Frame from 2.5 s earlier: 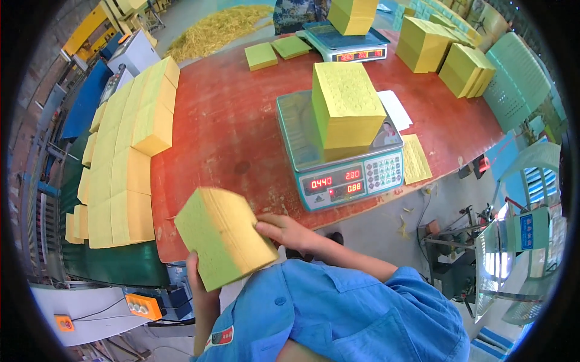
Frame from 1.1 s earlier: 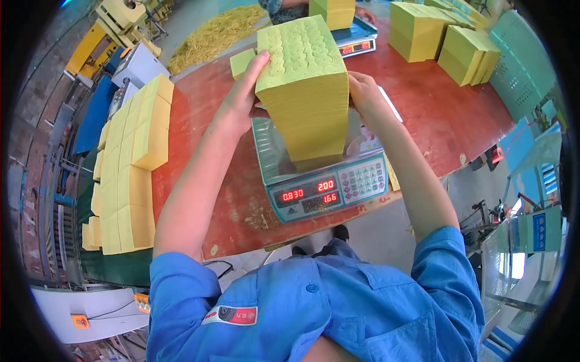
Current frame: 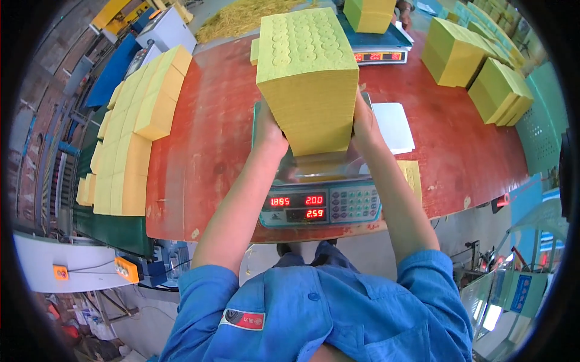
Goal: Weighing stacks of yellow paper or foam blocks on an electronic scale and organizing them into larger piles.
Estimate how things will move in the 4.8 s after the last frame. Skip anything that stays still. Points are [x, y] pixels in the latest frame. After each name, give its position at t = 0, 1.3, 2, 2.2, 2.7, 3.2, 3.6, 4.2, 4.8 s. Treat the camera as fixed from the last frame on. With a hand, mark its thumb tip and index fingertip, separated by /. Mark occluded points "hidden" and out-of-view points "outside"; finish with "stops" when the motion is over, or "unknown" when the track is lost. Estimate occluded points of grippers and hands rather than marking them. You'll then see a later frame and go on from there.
left hand: [272, 86]/[285, 80] [186, 275]/[197, 268] [181, 242]/[187, 236] [167, 235]/[172, 229] [126, 195]/[131, 191] [178, 169]/[185, 169] [201, 137]/[207, 137] [262, 63]/[260, 61] [266, 59]/[265, 60]
right hand: [358, 87]/[337, 81] [374, 290]/[361, 278] [271, 237]/[257, 240] [234, 230]/[223, 234] [173, 208]/[168, 211] [190, 189]/[183, 190] [208, 182]/[199, 183] [240, 155]/[232, 152] [242, 151]/[236, 152]

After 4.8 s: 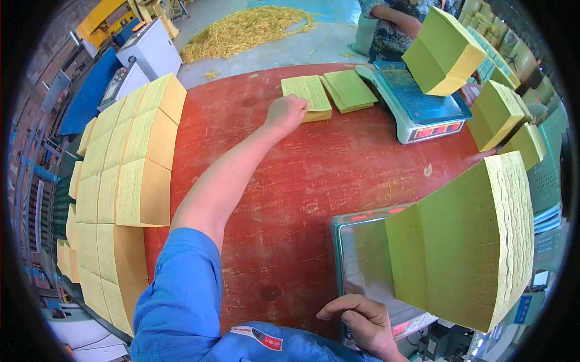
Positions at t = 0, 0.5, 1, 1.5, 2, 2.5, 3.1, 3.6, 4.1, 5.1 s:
thin bunch of yellow paper sheets: [306, 94] [301, 147] [276, 334] outside [505, 319] [499, 209] [491, 195] [501, 216] [510, 224] [526, 242]
left hand: [304, 112]/[301, 111] [278, 154]/[276, 154] [271, 352]/[267, 348] [253, 355]/[262, 350] [477, 348]/[457, 333] [479, 183]/[460, 208] [462, 169]/[434, 193] [480, 227]/[448, 247] outside outside
right hand: [345, 318]/[327, 312] [341, 326]/[323, 321] [300, 334]/[289, 322] outside/[300, 356] [517, 305]/[548, 263] [530, 203]/[526, 161] [520, 204]/[516, 173] [518, 209]/[514, 189] [488, 325]/[488, 321] [456, 338]/[454, 337]

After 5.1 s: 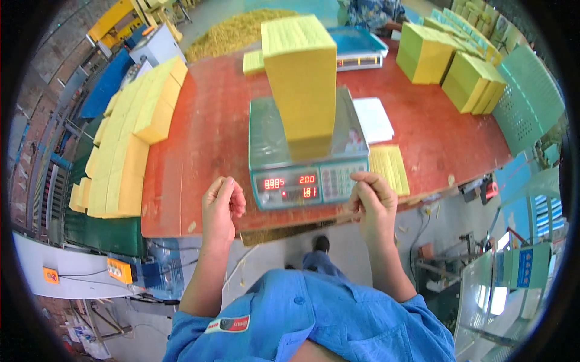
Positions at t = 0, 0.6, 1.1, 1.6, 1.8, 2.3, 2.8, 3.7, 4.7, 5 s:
stack of yellow paper: [300, 62] [293, 73] [305, 98] [311, 93] [329, 97] [430, 100] [464, 83] [460, 73] [460, 78] [460, 78]
stack of yellow paper: [307, 118] [300, 128] [315, 147] [322, 147] [337, 154] [432, 135] [454, 119] [450, 106] stops
thin bunch of yellow paper sheets: [297, 33] [292, 48] [302, 82] [308, 74] [323, 79] [431, 91] [466, 76] [461, 66] stops
left hand: [230, 178]/[238, 192] [269, 39]/[282, 46] [279, 68]/[290, 81] [291, 62]/[303, 75] [308, 70]/[318, 82] [426, 87]/[421, 94] [459, 75]/[450, 84] [451, 61]/[440, 66] [423, 98]/[408, 95] [424, 103]/[408, 99]
right hand: [362, 182]/[355, 177] [324, 71]/[314, 73] [339, 111]/[332, 107] [339, 168]/[324, 166] [357, 168]/[340, 165] [447, 138]/[437, 137] [469, 123]/[467, 122] [476, 107]/[479, 102] [489, 87]/[488, 81] [489, 86]/[488, 79]

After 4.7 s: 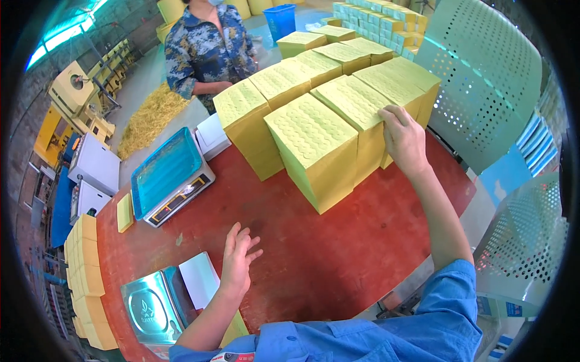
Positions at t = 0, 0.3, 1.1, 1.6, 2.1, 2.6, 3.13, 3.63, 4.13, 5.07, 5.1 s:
stack of yellow paper: [92, 281] [92, 281] [92, 281] [92, 281] [92, 281] [92, 281] [92, 281] [94, 284] [99, 279] [130, 334] [131, 337]
left hand: [245, 237]/[238, 225] [250, 241]/[241, 228] [257, 258]/[250, 245] [263, 298]/[271, 291] outside outside outside/[133, 361] [87, 287]/[86, 284] [90, 268]/[90, 265] [121, 319]/[116, 312] [122, 322]/[118, 315]
right hand: [391, 125]/[383, 114] [391, 121]/[383, 112] [387, 120]/[378, 109] [320, 279]/[312, 273] outside outside [127, 359]/[124, 359] [107, 321]/[104, 321] [82, 269]/[81, 267] [116, 318]/[113, 312] [118, 322]/[114, 315]

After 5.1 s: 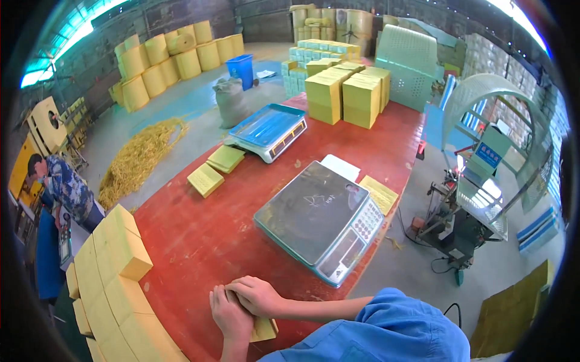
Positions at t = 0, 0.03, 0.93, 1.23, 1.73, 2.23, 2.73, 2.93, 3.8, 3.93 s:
stack of yellow paper: [256, 321] [261, 324] [279, 328] [310, 334] [325, 312] [320, 193] [320, 198] [316, 206] [319, 191] [319, 191]
left hand: [241, 295]/[229, 288] [246, 299]/[234, 292] [284, 320]/[257, 316] [311, 332]/[285, 327] [311, 327]/[305, 313] [303, 209]/[305, 196] [342, 231]/[326, 217] [349, 231]/[333, 217] [135, 236]/[126, 241] [134, 235]/[126, 240]
right hand: [234, 296]/[227, 287] [239, 300]/[231, 291] [332, 335]/[327, 339] [331, 331]/[317, 335] [379, 297]/[369, 293] [333, 178]/[320, 170] [313, 196]/[303, 190] [296, 195]/[281, 187] [135, 242]/[130, 237] [128, 233]/[124, 230]

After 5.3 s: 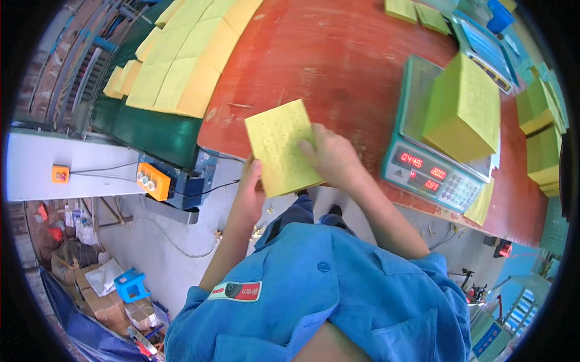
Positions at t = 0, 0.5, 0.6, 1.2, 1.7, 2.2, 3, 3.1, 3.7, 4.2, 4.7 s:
stack of yellow paper: [464, 109] [464, 109] [464, 109] [464, 109] [464, 109] [464, 109] [464, 109] [452, 136] [465, 126] stops
stack of yellow paper: [283, 148] [281, 157] [281, 159] [279, 169] [471, 80] [487, 80] [480, 76] [477, 81] stops
left hand: [253, 166]/[263, 156] [243, 173]/[261, 161] [245, 175]/[261, 163] [250, 183]/[266, 172] [432, 67]/[429, 70] [502, 54]/[476, 55] [448, 55]/[450, 62] [450, 69]/[454, 72] [449, 89]/[443, 77] [366, 223]/[364, 229] [349, 239]/[348, 245]
right hand: [302, 142]/[317, 135] [305, 162]/[316, 155] [306, 163]/[315, 155] [314, 187]/[310, 187] [499, 140]/[488, 110] [505, 114]/[493, 99] [503, 119]/[490, 104] [504, 114]/[488, 96] [494, 141]/[486, 124] [432, 242]/[429, 236] [412, 257]/[408, 252]

